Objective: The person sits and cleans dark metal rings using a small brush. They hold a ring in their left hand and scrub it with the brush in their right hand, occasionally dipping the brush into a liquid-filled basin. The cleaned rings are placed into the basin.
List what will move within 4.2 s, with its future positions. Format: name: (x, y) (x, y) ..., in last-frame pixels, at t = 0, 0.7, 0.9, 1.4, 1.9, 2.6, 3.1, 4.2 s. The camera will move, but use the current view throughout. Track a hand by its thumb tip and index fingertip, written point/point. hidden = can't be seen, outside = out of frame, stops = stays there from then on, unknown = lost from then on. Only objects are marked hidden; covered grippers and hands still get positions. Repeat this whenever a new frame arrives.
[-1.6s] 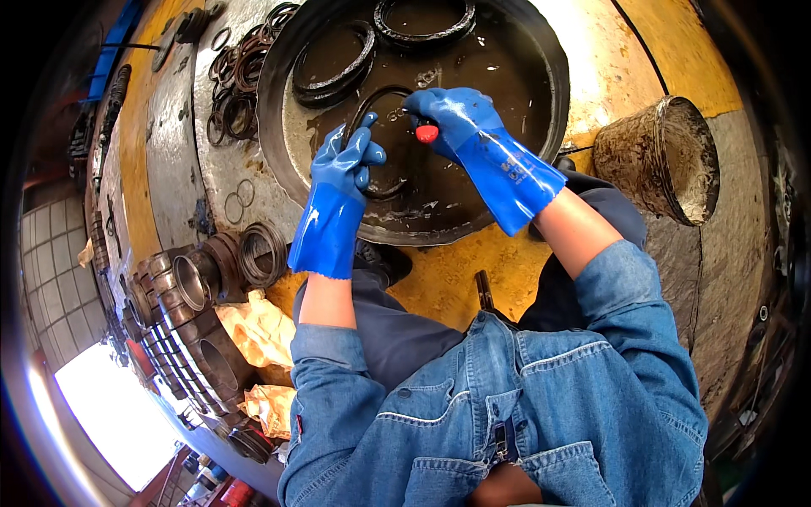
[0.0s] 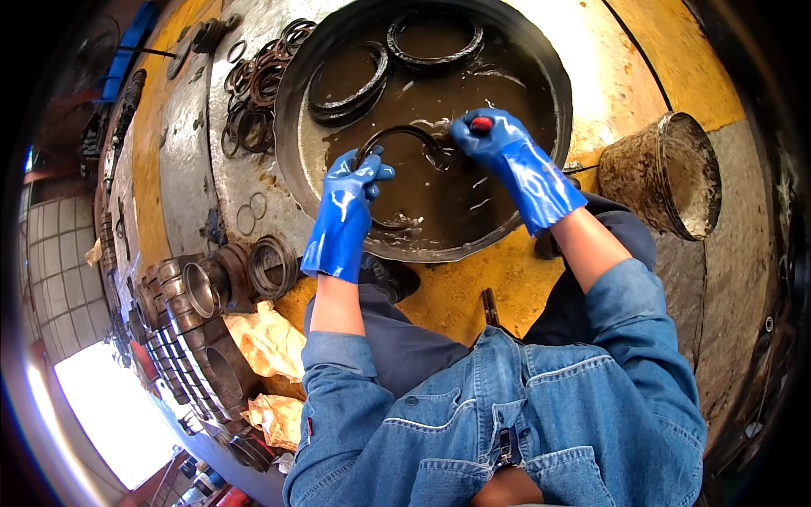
small brush with red-tipped black handle: (469, 131) (456, 123) (452, 149) (447, 130) (451, 140) (437, 140) (432, 152) (451, 142)
dark metal ring: (397, 177) (390, 159) (381, 155) (391, 164) (389, 151) (402, 152) (396, 152) (381, 159)
left hand: (381, 156)/(381, 150) (360, 153)/(363, 139) (354, 150)/(355, 136) (357, 152)/(359, 142) (368, 148)/(369, 133) (384, 150)/(383, 135) (377, 151)/(376, 137) (348, 155)/(352, 141)
right hand: (456, 132)/(460, 132) (447, 121)/(459, 138) (442, 145)/(453, 163) (436, 138)/(439, 137) (442, 139)/(449, 152) (439, 144)/(436, 134) (420, 158)/(417, 159) (446, 145)/(450, 144)

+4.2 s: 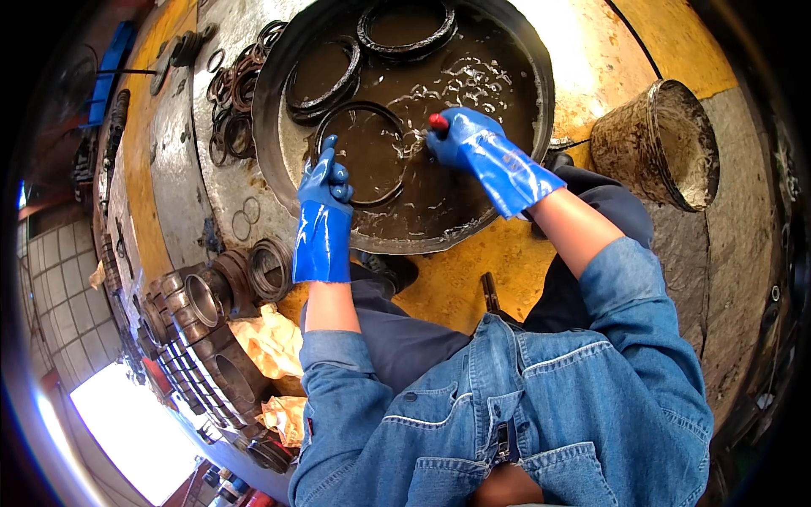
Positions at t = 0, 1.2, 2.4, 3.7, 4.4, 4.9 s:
small brush with red-tipped black handle: (430, 129) (434, 129) (387, 145) (405, 111) (428, 158) (409, 112)
dark metal ring: (361, 155) (338, 136) (380, 166) (378, 159) (362, 147) (376, 156)
left hand: (327, 154)/(330, 140) (286, 158)/(294, 134) (348, 153)/(350, 146) (346, 151)/(350, 139) (334, 147)/(334, 131) (348, 150)/(349, 135)
right hand: (424, 134)/(429, 132) (405, 131)/(428, 145) (372, 145)/(363, 135) (391, 113)/(387, 107) (424, 173)/(428, 169) (396, 114)/(393, 104)

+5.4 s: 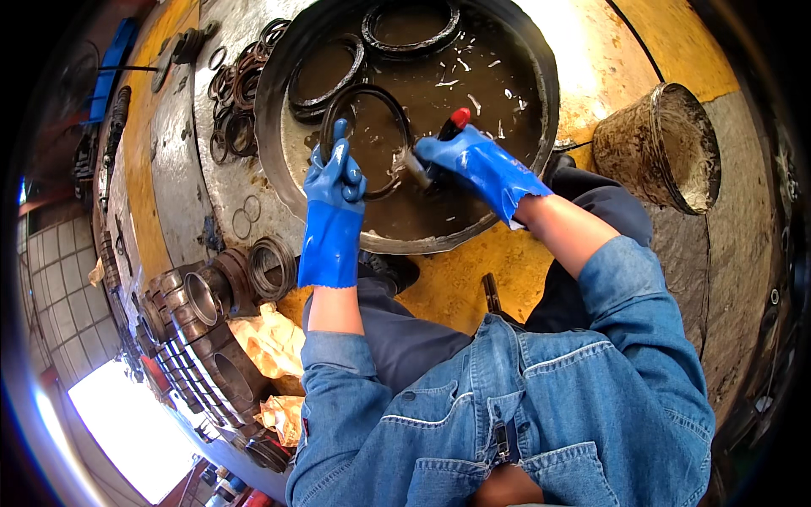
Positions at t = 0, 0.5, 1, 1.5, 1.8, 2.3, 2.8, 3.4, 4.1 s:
small brush with red-tipped black handle: (435, 144) (424, 160) (413, 137) (431, 138) (419, 172) (427, 139) (421, 124) (420, 158) (460, 117)
dark metal ring: (367, 143) (372, 140) (382, 162) (362, 150) (363, 149) (387, 154) (388, 151) (382, 142) (404, 170)
left hand: (342, 145)/(343, 125) (341, 140)/(342, 123) (349, 149)/(359, 137) (325, 148)/(334, 129) (331, 149)/(336, 131) (364, 146)/(369, 133) (368, 146)/(373, 133) (358, 144)/(362, 128) (399, 167)/(410, 139)
right hand: (423, 146)/(432, 167) (414, 173)/(418, 174) (412, 135)/(388, 119) (421, 146)/(420, 143) (409, 183)/(404, 186) (424, 149)/(424, 143) (422, 134)/(422, 124) (407, 161)/(406, 169) (444, 123)/(459, 128)

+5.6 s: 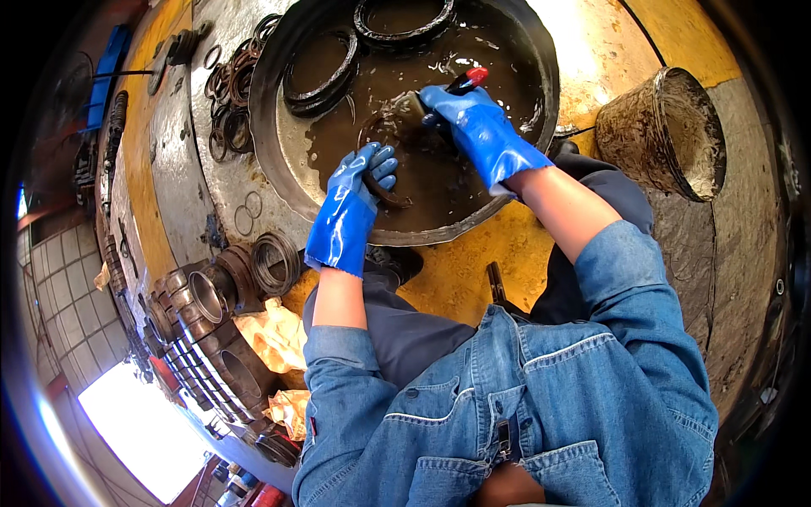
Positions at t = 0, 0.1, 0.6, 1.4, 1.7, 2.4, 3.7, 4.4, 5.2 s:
small brush with red-tipped black handle: (444, 95) (438, 97) (434, 153) (430, 105) (419, 138) (443, 74) (475, 72) (489, 44) (482, 56)
dark metal ring: (395, 162) (400, 158) (385, 139) (368, 125) (374, 120) (369, 112) (369, 103) (411, 91) (200, 50)
left hand: (361, 147)/(374, 144) (359, 136)/(380, 138) (343, 120)/(362, 117) (322, 132)/(352, 121) (335, 125)/(354, 117) (343, 128)/(358, 119) (291, 138)/(321, 119) (387, 138)/(394, 130) (280, 79)/(302, 77)
right hand: (430, 99)/(432, 109) (423, 110)/(410, 103) (429, 163)/(428, 165) (415, 119)/(423, 121) (422, 153)/(404, 149) (425, 77)/(424, 73) (453, 62)/(451, 80) (479, 58)/(472, 60) (464, 42)/(474, 70)

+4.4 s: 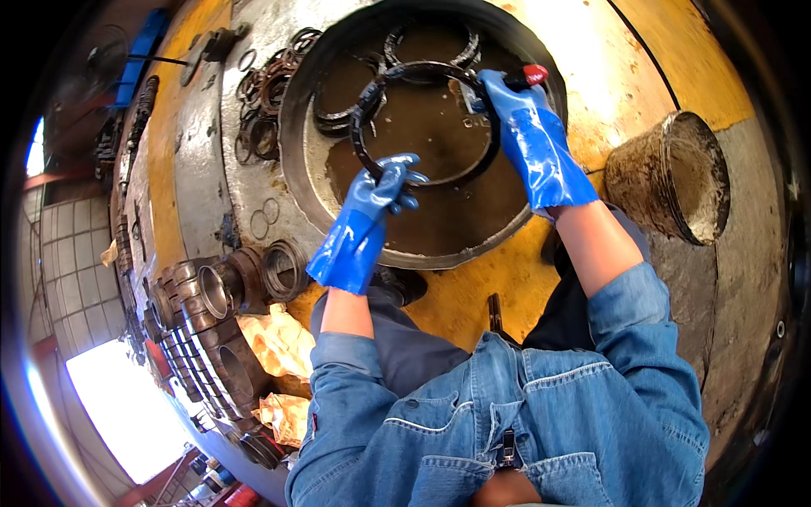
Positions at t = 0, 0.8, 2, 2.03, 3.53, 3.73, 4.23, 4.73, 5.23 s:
small brush with red-tipped black handle: (501, 85) (493, 97) (465, 137) (462, 144) (444, 121) (455, 130) (408, 175) (440, 230) (430, 180)
dark metal ring: (426, 125) (234, 60) hidden hidden hidden hidden hidden hidden hidden
dark metal ring: hidden hidden (397, 74) (392, 79) (411, 188) (412, 180) (402, 192) (410, 200) (373, 161)
left hand: (400, 168)/(407, 160) (306, 100)/(327, 100) (376, 70)/(377, 78) (370, 79)/(370, 88) (402, 187)/(401, 190) (400, 182)/(400, 186) (366, 167)/(385, 181) (383, 173)/(391, 188) (343, 151)/(355, 160)
right hand: (491, 99)/(484, 99) (477, 83)/(485, 109) (455, 138)/(461, 150) (452, 143)/(460, 152) (425, 124)/(424, 138) (444, 128)/(449, 140) (394, 184)/(393, 186) (437, 235)/(437, 230) (422, 174)/(426, 187)

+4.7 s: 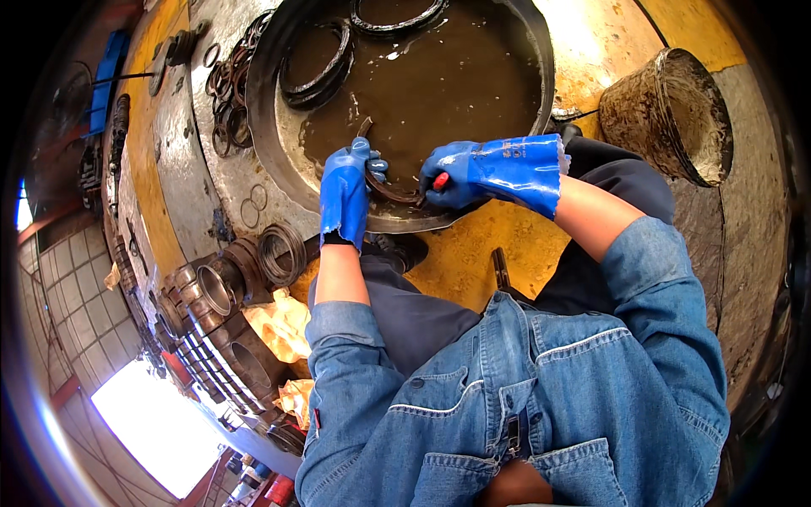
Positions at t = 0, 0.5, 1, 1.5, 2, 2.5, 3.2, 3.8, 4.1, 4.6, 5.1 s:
small brush with red-tipped black handle: (433, 188) (413, 134) (446, 73) (397, 80) (432, 116) (411, 128) (418, 120) (413, 129) (443, 73) (433, 73) (450, 79)
dark metal ring: (398, 160) (352, 125) (376, 143) (379, 153) (352, 134) (374, 141) (367, 132) (371, 125) (381, 141) (380, 139) (390, 140)
left hand: (365, 136)/(376, 151) (319, 120)/(333, 127) (322, 130)/(335, 137) (350, 127)/(360, 141) (319, 124)/(333, 135) (347, 122)/(355, 136) (342, 122)/(348, 130) (343, 122)/(350, 131) (358, 124)/(359, 132) (385, 134)/(374, 134) (376, 132)/(368, 138)
right hand: (430, 192)/(430, 187) (404, 129)/(411, 143) (429, 77)/(431, 85) (390, 64)/(382, 71) (427, 118)/(422, 120) (412, 131)/(404, 119) (410, 126)/(422, 130) (404, 129)/(415, 130) (416, 81)/(426, 97) (414, 68)/(414, 83) (437, 80)/(446, 94)

